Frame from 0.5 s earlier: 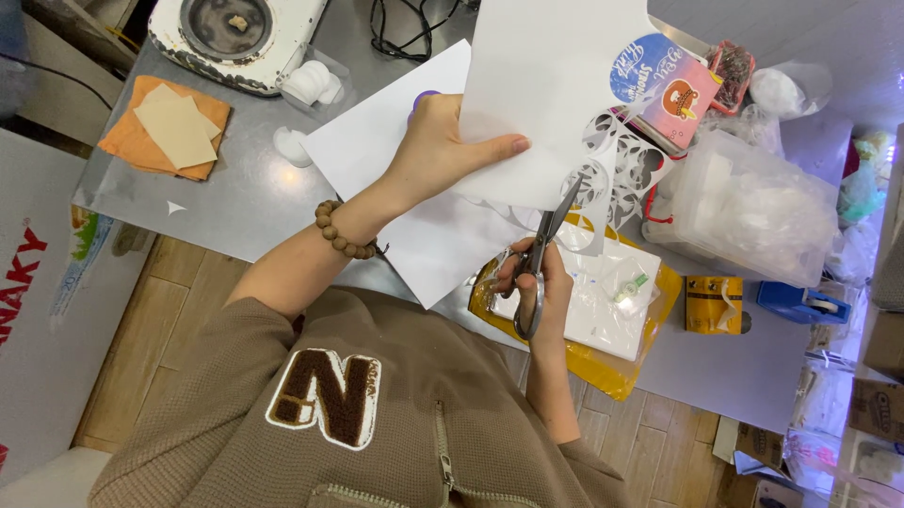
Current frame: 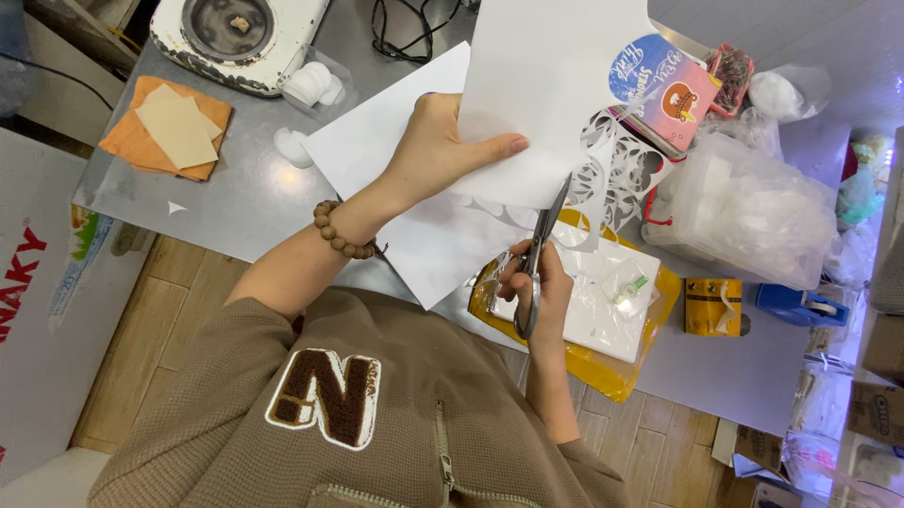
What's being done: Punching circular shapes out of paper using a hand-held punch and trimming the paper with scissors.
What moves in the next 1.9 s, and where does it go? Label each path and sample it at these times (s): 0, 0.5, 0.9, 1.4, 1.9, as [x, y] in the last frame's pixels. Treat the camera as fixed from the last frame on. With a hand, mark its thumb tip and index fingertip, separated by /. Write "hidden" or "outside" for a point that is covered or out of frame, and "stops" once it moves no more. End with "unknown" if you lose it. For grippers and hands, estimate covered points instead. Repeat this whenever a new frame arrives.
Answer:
white paper sheet: [545, 96] [546, 99] [563, 108] [570, 122] [570, 131]
metal scissors: [540, 243] [540, 245] [545, 243] [563, 239] [569, 233]
left hand: [520, 143]/[516, 122] [522, 145]/[518, 124] [528, 168]/[521, 152] [532, 189]/[532, 170] [530, 199]/[530, 176]
right hand: [519, 286]/[514, 253] [523, 283]/[514, 243] [523, 247]/[521, 243] [541, 250]/[539, 221] [539, 230]/[549, 214]

